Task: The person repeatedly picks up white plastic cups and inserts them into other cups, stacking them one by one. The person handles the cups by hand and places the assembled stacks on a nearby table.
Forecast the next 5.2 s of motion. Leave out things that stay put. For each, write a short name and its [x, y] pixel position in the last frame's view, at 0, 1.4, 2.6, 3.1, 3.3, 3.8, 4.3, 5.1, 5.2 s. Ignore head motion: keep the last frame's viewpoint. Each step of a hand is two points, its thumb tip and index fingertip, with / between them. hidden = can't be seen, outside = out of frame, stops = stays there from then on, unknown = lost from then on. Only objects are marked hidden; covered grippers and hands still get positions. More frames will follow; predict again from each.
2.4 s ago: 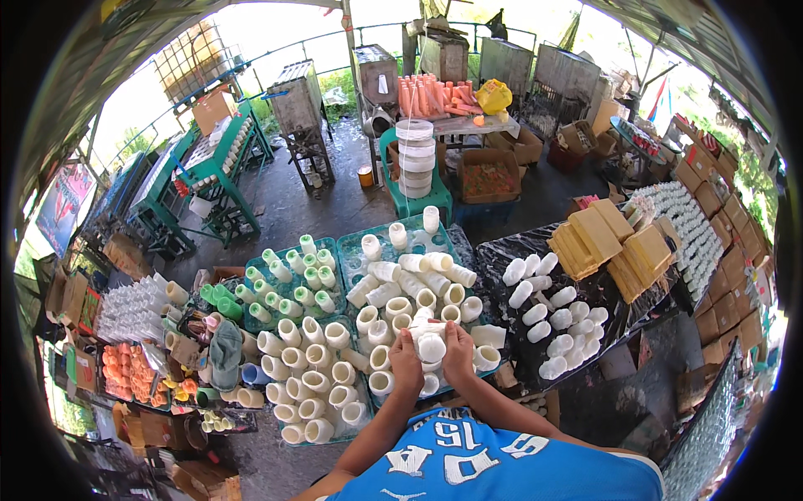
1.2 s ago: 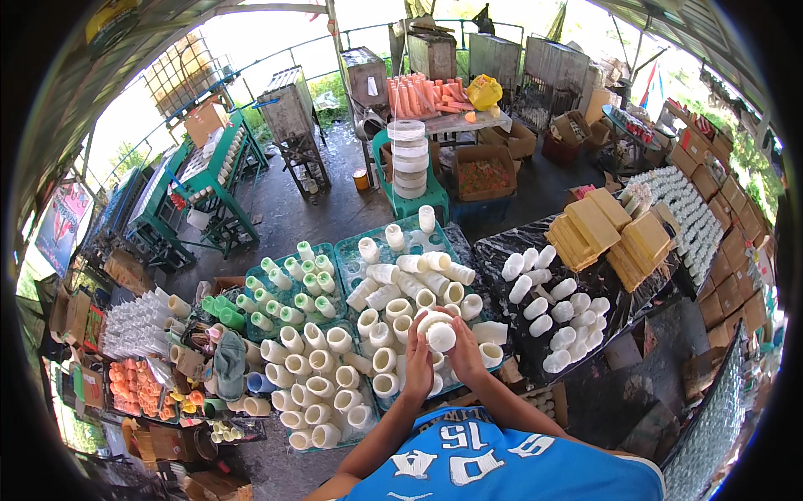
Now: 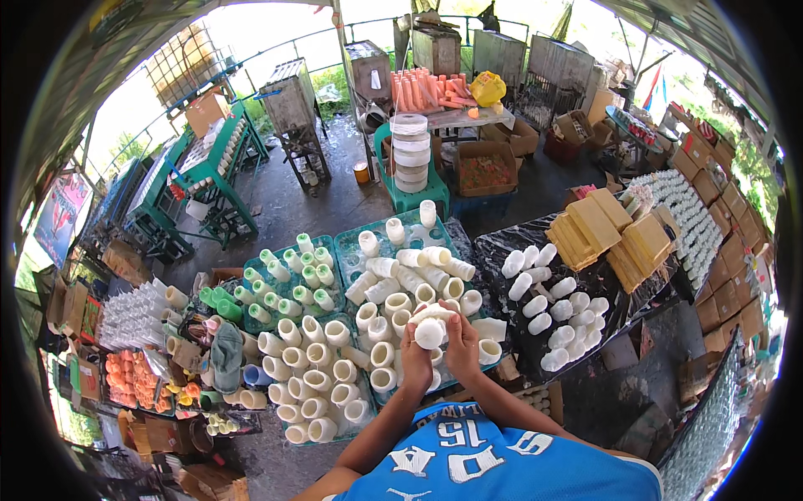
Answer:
white flexible cup-shaped mold: [433, 318] [419, 316] [432, 333] [440, 365] [431, 346] [437, 361] [423, 336] [420, 355] [421, 352]
white molded candle: [429, 334] [416, 339] [435, 369] [432, 392] [432, 375] [432, 389] [429, 386] [425, 381] [422, 383]
left hand: [414, 324]/[424, 310] [393, 321]/[410, 303] [414, 322]/[429, 316] [410, 320]/[433, 344] [394, 319]/[416, 331] [398, 321]/[425, 347] [386, 307]/[412, 328] [379, 314]/[400, 338] [378, 315]/[399, 337]
right hand: [455, 314]/[438, 305] [442, 317]/[429, 302] [443, 317]/[434, 314] [460, 314]/[445, 341] [450, 319]/[437, 324] [457, 313]/[447, 346] [420, 330]/[427, 330] [425, 338]/[427, 342] [419, 349]/[425, 340]

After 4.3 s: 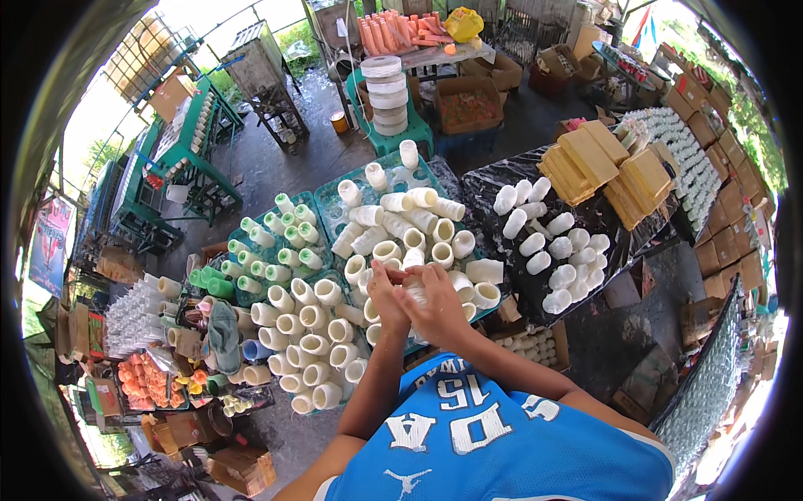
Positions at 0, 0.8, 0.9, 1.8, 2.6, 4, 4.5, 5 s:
white flexible cup-shaped mold: [413, 288] [413, 308] [414, 305] [432, 289] [419, 293] [435, 291] [421, 273] [430, 298]
white molded candle: [426, 341] [421, 336] [419, 339] [440, 320] [426, 330] [437, 320] [432, 309] [437, 336]
left hand: [370, 261]/[401, 280] [366, 268]/[391, 292] [365, 269]/[389, 290] [397, 276]/[424, 274] [368, 274]/[400, 287] [422, 288]/[429, 273] [397, 283]/[407, 259] [388, 269]/[418, 294]
right hand: [407, 283]/[416, 281] [415, 290]/[419, 294] [410, 303]/[415, 292] [447, 252]/[437, 271] [410, 298]/[421, 280] [456, 252]/[438, 279] [438, 278]/[429, 255] [450, 258]/[441, 286]

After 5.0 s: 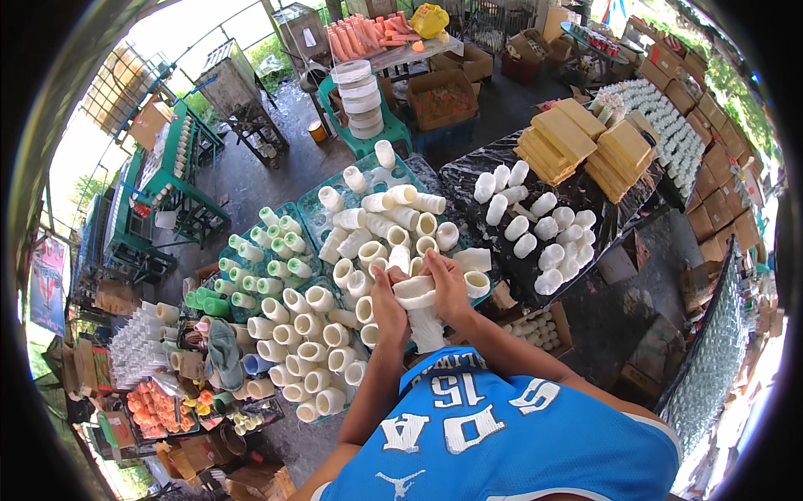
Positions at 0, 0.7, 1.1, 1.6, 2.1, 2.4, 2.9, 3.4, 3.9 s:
white flexible cup-shaped mold: [415, 292] [391, 292] [423, 306] [429, 296] [407, 284] [399, 275] [434, 272] [357, 290] [381, 295]
white molded candle: [427, 328] [410, 329] [446, 335] [448, 323] [422, 314] [418, 307] [462, 295] [587, 183] [570, 202]
left hand: [370, 267]/[403, 289] [343, 282]/[377, 289] [368, 276]/[401, 302] [401, 276]/[421, 284] [397, 276]/[391, 273] [382, 267]/[395, 265] [417, 247]/[413, 249] [336, 273]/[366, 266] [355, 278]/[388, 267]
right hand: [429, 250]/[424, 279] [390, 292]/[393, 283] [419, 252]/[425, 291] [433, 238]/[430, 277] [400, 295]/[401, 299] [407, 314]/[420, 280] [474, 322]/[469, 279] [578, 187]/[590, 180] [568, 206]/[574, 190]

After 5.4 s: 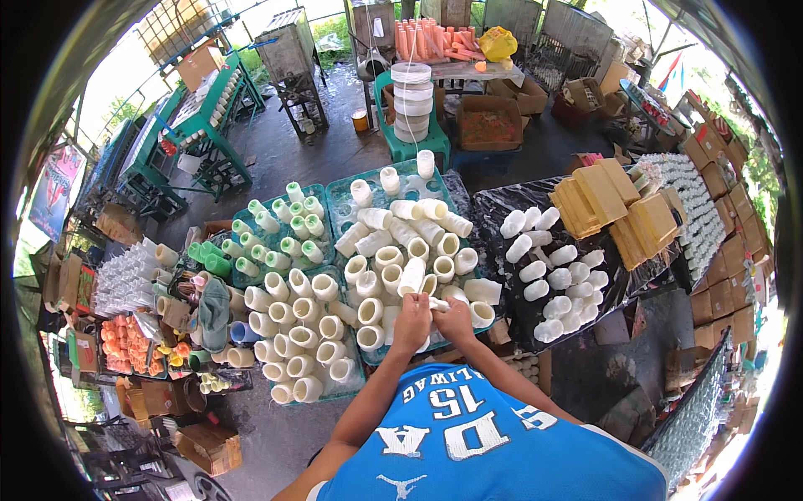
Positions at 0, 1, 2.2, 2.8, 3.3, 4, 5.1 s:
white flexible cup-shaped mold: [434, 303] [400, 239] [394, 235] stops
white filled cup-shaped mold: [361, 193] [361, 193] [358, 193] [355, 190] [402, 290] [356, 267] [372, 290]
white filled cup-shaped mold: [390, 180] [390, 180] [390, 180] [390, 180] [390, 180] [415, 182] [444, 238]
white filled cup-shaped mold: [425, 164] [425, 164] [425, 164] [425, 164] [425, 164] [425, 164] [456, 194]
left hand: [425, 297]/[421, 301] [389, 305]/[380, 295] [363, 201]/[348, 179] [356, 203]/[337, 187] [385, 273]/[391, 268] [341, 259]/[344, 253] [374, 279]/[365, 274]
right hand: [428, 311]/[435, 308] [416, 239]/[406, 229] [416, 327]/[414, 311] [446, 301]/[445, 291] [398, 225]/[402, 208] [417, 178]/[428, 171] [452, 208]/[469, 195]

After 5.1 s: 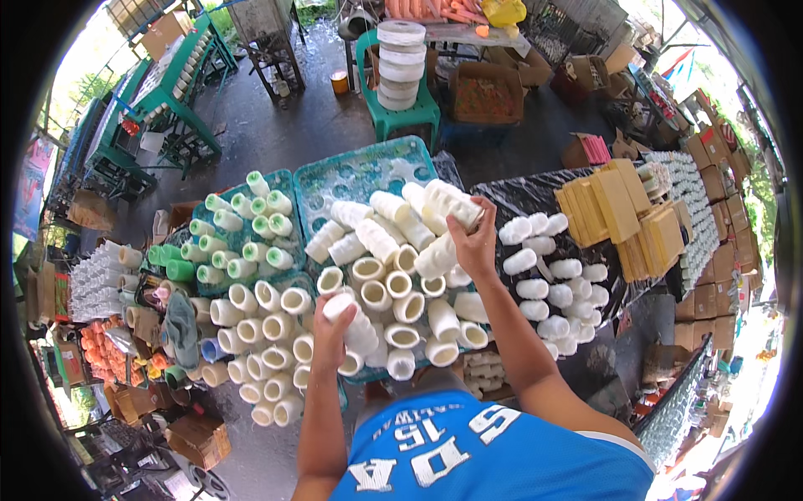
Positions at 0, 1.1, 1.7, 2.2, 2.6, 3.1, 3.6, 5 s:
white filled cup-shaped mold: [350, 323] [389, 311] [394, 330] [403, 338] [397, 347] [402, 335] [393, 347] [397, 340]
white filled cup-shaped mold: [437, 257] [430, 288] [434, 297] stops
white filled cup-shaped mold: [454, 203] [453, 184] stops
left hand: [352, 308]/[342, 297] [398, 327]/[382, 298] [371, 327]/[388, 312] [383, 355]/[382, 314] [361, 353]/[381, 316] [367, 324]/[384, 309] [364, 348]/[391, 313] [374, 332]/[399, 308]
right hand: [448, 217]/[469, 201] [423, 315]/[430, 292] [414, 327]/[400, 313] [419, 335]/[408, 305] [426, 349]/[410, 311] [441, 331]/[415, 316] [413, 336]/[391, 326] [414, 346]/[409, 318]

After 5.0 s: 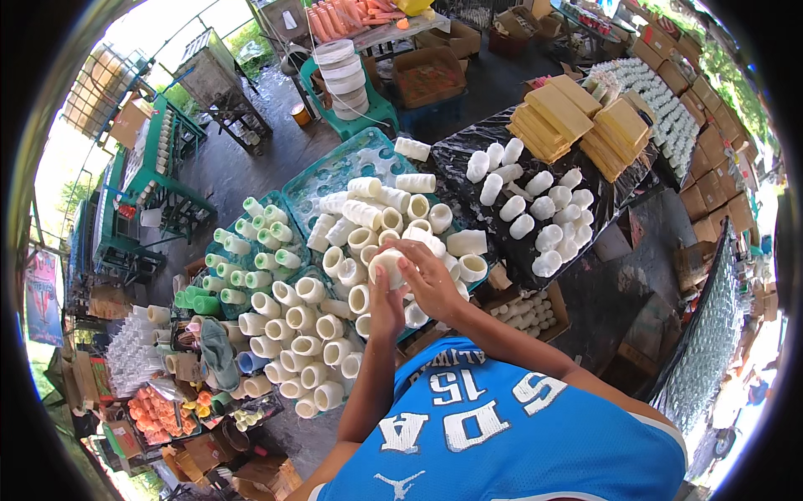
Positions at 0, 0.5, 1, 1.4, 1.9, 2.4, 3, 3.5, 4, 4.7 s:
white filled cup-shaped mold: [389, 268] [396, 271] [389, 278] [395, 273] [386, 272] [378, 276] [396, 268] [406, 281] [412, 257] [393, 261]
left hand: [367, 267]/[386, 246] [369, 270]/[378, 248] [364, 274]/[378, 261] [366, 275]/[381, 262] [363, 274]/[380, 254] [349, 273]/[368, 264] [377, 267]/[388, 252] [391, 251]/[409, 241] [377, 251]/[403, 228] [361, 257]/[383, 233]
right hand: [400, 262]/[392, 244] [414, 257]/[399, 245] [411, 262]/[401, 259] [413, 257]/[403, 255] [402, 259]/[391, 250] [401, 264]/[395, 257] [418, 252]/[411, 248] [421, 241]/[412, 247] [438, 231]/[423, 224] [414, 250]/[415, 213]

